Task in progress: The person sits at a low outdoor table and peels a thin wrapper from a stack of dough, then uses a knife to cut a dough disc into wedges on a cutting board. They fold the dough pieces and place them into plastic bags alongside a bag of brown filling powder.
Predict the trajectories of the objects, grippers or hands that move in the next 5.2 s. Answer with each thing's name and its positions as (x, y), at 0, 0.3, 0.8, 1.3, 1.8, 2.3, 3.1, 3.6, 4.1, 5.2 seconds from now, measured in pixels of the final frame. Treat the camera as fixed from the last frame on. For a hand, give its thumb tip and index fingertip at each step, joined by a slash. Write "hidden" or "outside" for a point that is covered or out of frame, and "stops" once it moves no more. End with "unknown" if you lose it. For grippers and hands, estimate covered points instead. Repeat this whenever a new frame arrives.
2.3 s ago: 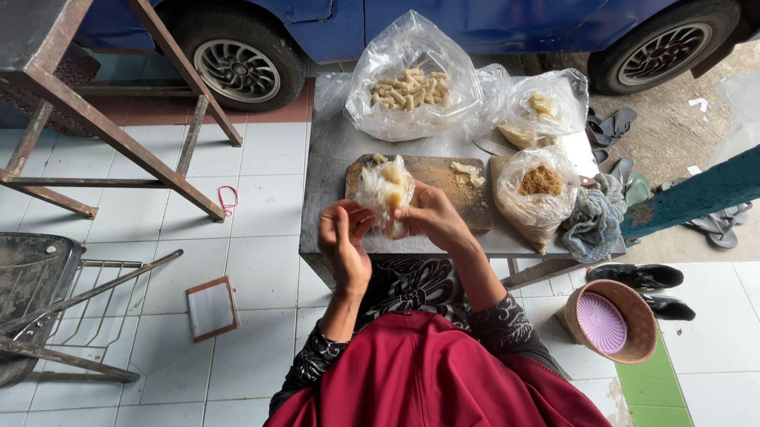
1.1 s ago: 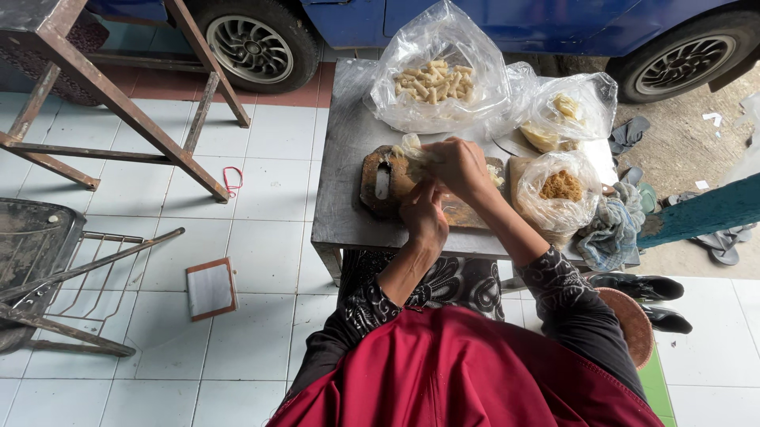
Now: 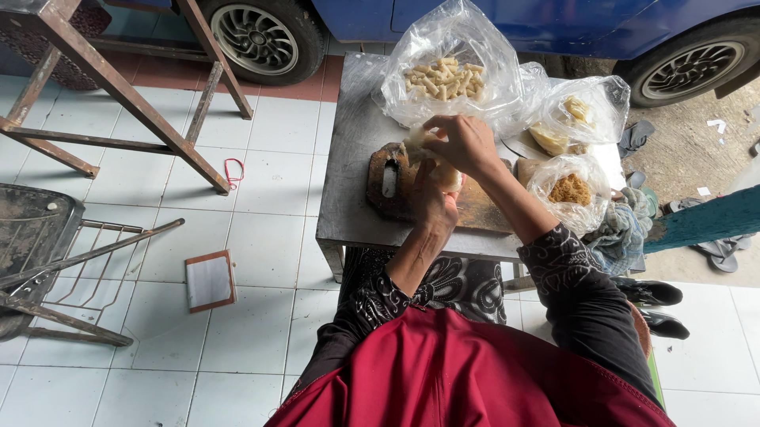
small plastic bag of pale dough: (437, 166) (434, 167) (435, 168) (439, 167) (439, 168) (438, 168) (445, 172) (448, 167) (415, 146) (354, 127)
left hand: (434, 162)/(431, 149) (428, 157)/(425, 145) (436, 158)/(434, 139) (434, 160)/(428, 143) (440, 168)/(425, 147) (445, 166)/(428, 143) (439, 163)/(432, 145) (451, 161)/(433, 137) (402, 165)/(408, 149) (362, 115)/(352, 97)
right hand: (425, 146)/(425, 129) (427, 148)/(422, 145) (423, 157)/(407, 150) (429, 145)/(409, 145) (419, 143)/(423, 129) (426, 132)/(423, 127) (422, 145)/(424, 135) (431, 143)/(437, 126) (458, 137)/(458, 128) (362, 101)/(359, 71)

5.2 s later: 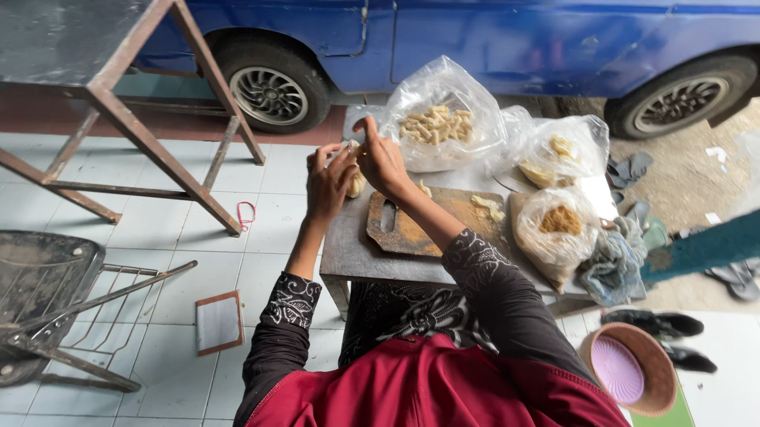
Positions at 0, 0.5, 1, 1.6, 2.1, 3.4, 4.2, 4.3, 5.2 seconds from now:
thin pale dough wrapper: hidden hidden hidden hidden hidden (583, 155) (436, 236) (409, 238) (407, 271)
left hand: (359, 163)/(350, 147) (359, 174)/(374, 170) (361, 162)/(368, 145) (393, 232)/(396, 218) (407, 244)/(410, 232) (485, 205)/(500, 196) (415, 231)/(425, 227) (391, 233)/(402, 228) (395, 263)/(395, 248)
right hand: (359, 150)/(356, 125) (470, 267)/(463, 250) (619, 242)/(625, 228) (600, 144)/(598, 133) (566, 148)/(573, 138) (596, 158)/(617, 133) (577, 128)/(581, 103) (573, 154)/(575, 126) (426, 279)/(429, 245)

